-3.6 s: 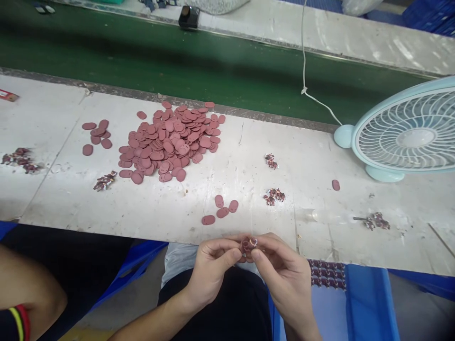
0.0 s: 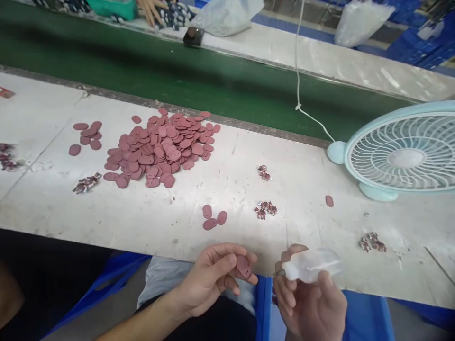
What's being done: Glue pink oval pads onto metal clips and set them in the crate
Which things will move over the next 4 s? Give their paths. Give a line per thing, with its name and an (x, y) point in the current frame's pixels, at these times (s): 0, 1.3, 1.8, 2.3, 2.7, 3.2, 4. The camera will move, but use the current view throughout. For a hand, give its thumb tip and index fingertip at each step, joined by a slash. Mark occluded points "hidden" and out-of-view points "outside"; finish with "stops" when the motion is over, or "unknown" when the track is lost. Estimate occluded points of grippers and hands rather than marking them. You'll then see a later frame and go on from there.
clear plastic glue bottle: (313, 266) hidden (296, 296) (299, 300) (334, 288) (326, 242) (326, 242)
pink oval pad: (242, 266) (232, 265) (234, 265) (235, 264) (234, 263) (226, 254) (209, 270)
left hand: (238, 254)/(248, 255) (236, 271)/(249, 254) (235, 272)/(248, 255) (235, 269)/(247, 254) (233, 268)/(246, 254) (226, 263)/(234, 245) (210, 273)/(221, 253)

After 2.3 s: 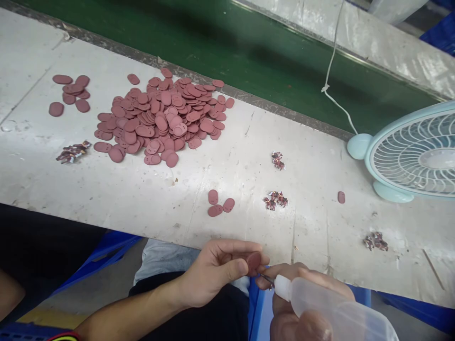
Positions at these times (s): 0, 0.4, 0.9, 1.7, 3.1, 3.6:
clear plastic glue bottle: (336, 313) (368, 297) (336, 239) stops
pink oval pad: (253, 261) (253, 261) (243, 250) (226, 260) (252, 271) (253, 266)
red and silver metal clip: (279, 165) (279, 165) (279, 165) hidden (249, 266) (248, 261)
left hand: (248, 264)/(261, 248) (247, 263)/(260, 248) (239, 257)/(247, 237) (221, 268)/(233, 246) (242, 279)/(246, 262) (246, 274)/(244, 279)
right hand: (322, 306)/(313, 273) (367, 296)/(338, 262) (395, 278)/(365, 243) (253, 191)/(266, 165) (259, 280)/(260, 276) (259, 273)/(258, 267)

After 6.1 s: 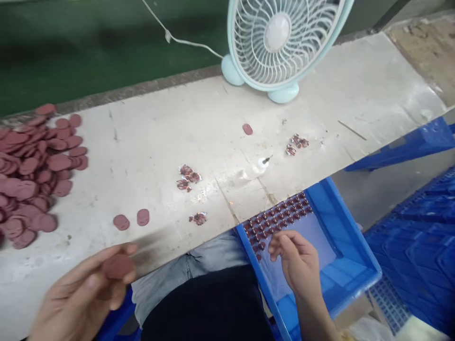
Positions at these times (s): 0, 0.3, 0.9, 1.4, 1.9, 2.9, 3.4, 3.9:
clear plastic glue bottle: (247, 173) (247, 173) (229, 257) (224, 260) (210, 269) (222, 188) stops
pink oval pad: hidden (164, 268) (159, 258) (154, 262) (155, 265) (129, 263) (128, 262) (144, 263)
red and silver metal clip: (198, 219) (198, 219) (198, 219) (198, 219) (198, 219) (198, 219) (203, 222) (180, 249)
right hand: (280, 232)/(269, 236) (275, 165)/(241, 163) (205, 261)/(207, 235) (214, 264)/(214, 237) (204, 270)/(205, 242) (262, 183)/(224, 182) (197, 227)/(193, 225) (167, 262)/(166, 261)

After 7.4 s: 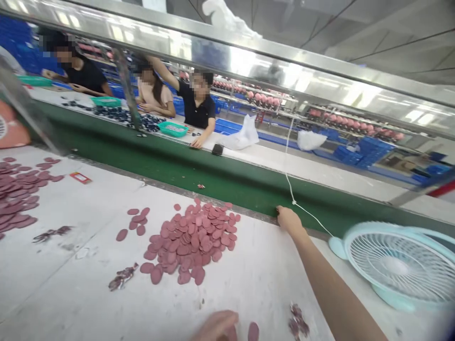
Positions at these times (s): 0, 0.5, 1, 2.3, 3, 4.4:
pink oval pad: hidden hidden (232, 334) outside outside outside
red and silver metal clip: (201, 186) (205, 184) (231, 194) (279, 305) stops
right hand: (271, 211)/(274, 207) (203, 189)/(206, 183) (228, 202)/(229, 197) outside/(288, 299) outside unknown

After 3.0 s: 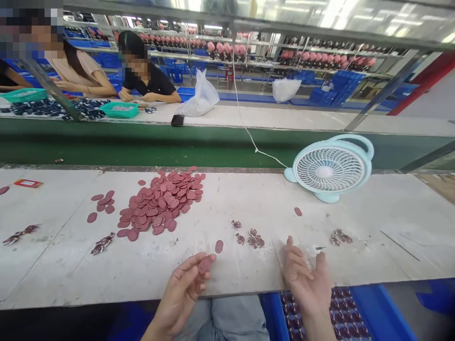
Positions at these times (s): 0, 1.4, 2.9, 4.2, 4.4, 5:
clear plastic glue bottle: (304, 254) hidden (297, 241) stops
pink oval pad: (205, 264) (232, 286) (225, 279) (231, 283) (230, 281) (235, 280)
red and silver metal clip: hidden (250, 241) (250, 241) (237, 284) (236, 281) (240, 279)
left hand: (199, 264)/(203, 254) (228, 286)/(236, 276) (220, 278)/(224, 273) (229, 292)/(228, 294) (228, 289)/(227, 294) (233, 289)/(232, 289)

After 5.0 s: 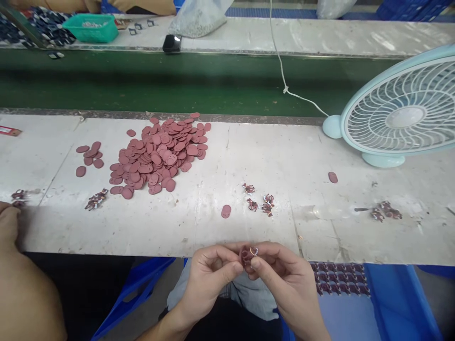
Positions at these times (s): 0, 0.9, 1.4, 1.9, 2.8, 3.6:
clear plastic glue bottle: (327, 211) (327, 211) (327, 211) (327, 211) (342, 241) (317, 281)
pink oval pad: (245, 256) (306, 303) (307, 304) hidden hidden hidden
pink oval pad: (226, 211) (228, 208) (219, 205) (215, 219) (251, 255) (251, 254)
red and silver metal clip: (252, 253) (305, 303) (306, 304) hidden hidden hidden
left hand: (242, 264)/(241, 265) (235, 215)/(231, 207) (227, 212)/(226, 205) (222, 222)/(219, 214) (248, 258)/(255, 244) (247, 256)/(254, 243)
right hand: (253, 259)/(252, 255) (308, 304)/(309, 304) (304, 301)/(306, 299) (326, 302)/(326, 302) (364, 237)/(327, 226) (267, 280)/(271, 231)

